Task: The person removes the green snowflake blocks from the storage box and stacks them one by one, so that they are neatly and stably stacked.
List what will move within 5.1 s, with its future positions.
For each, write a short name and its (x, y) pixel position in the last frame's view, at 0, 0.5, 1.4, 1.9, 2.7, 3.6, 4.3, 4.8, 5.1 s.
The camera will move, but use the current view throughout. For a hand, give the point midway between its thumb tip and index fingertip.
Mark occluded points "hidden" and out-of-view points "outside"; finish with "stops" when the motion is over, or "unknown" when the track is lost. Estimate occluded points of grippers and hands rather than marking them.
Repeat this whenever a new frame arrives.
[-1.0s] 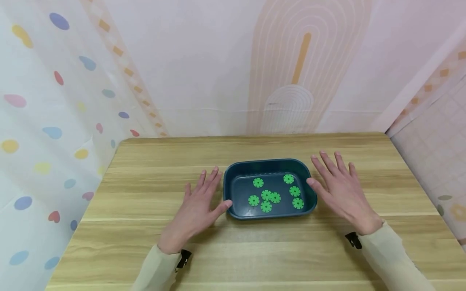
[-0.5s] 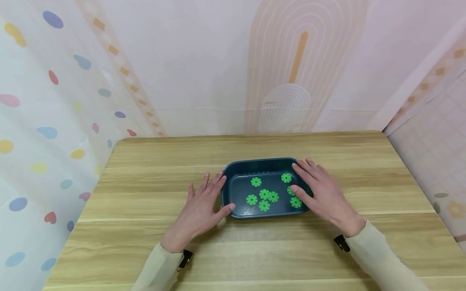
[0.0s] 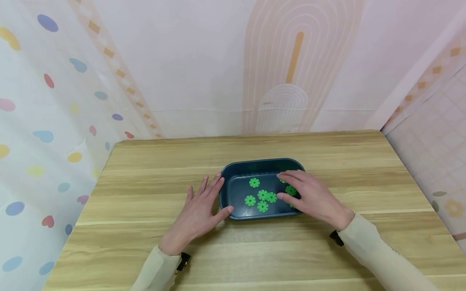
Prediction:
green snowflake block: (272, 197) (272, 197) (272, 197) (271, 198) (272, 195) (277, 188) (296, 184) (308, 180) (315, 178)
right hand: (267, 187) (261, 193) (259, 198) (259, 199) (258, 195) (265, 189) (283, 184) (296, 180) (302, 178)

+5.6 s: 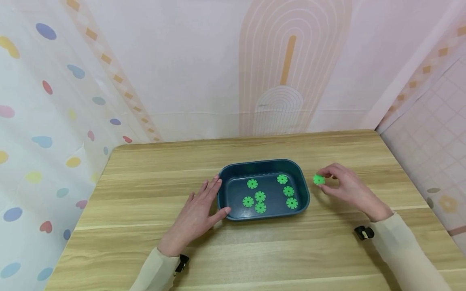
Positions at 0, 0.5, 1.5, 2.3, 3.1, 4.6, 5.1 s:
right hand: (307, 181) (308, 185) (305, 186) (305, 184) (276, 183) (250, 194) (247, 196)

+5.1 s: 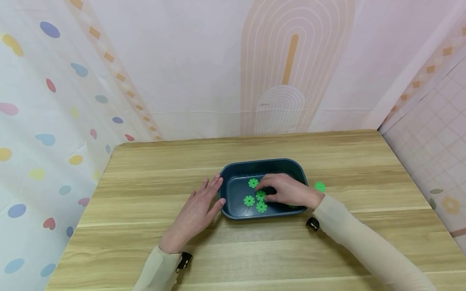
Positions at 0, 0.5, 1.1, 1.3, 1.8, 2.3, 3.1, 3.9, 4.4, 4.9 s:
green snowflake block: (261, 196) (261, 196) (262, 196) (263, 196) (263, 196) (263, 192) (276, 184) (295, 181) (307, 179) (316, 178)
right hand: (248, 195) (247, 197) (249, 197) (250, 196) (251, 196) (251, 193) (265, 186) (283, 182) (295, 180) (303, 179)

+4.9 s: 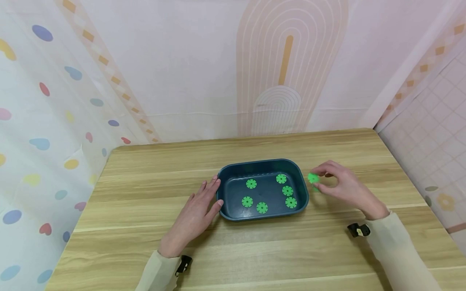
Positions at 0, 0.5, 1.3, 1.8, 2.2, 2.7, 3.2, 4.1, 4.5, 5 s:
green snowflake block: (313, 178) (318, 181) (317, 184) (317, 186) (318, 186) (318, 187) (318, 186) (316, 188) (316, 188) hidden
right hand: (300, 179) (306, 182) (306, 183) (306, 185) (305, 186) (305, 186) (305, 186) (305, 181) (290, 176) (265, 177)

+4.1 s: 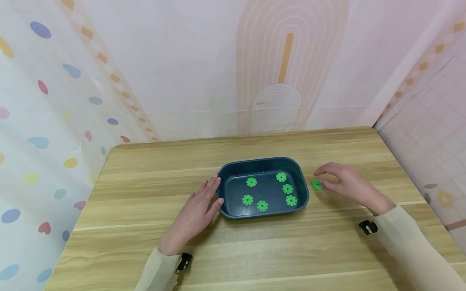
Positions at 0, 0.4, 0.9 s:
right hand: (305, 179) (290, 174) (265, 175)

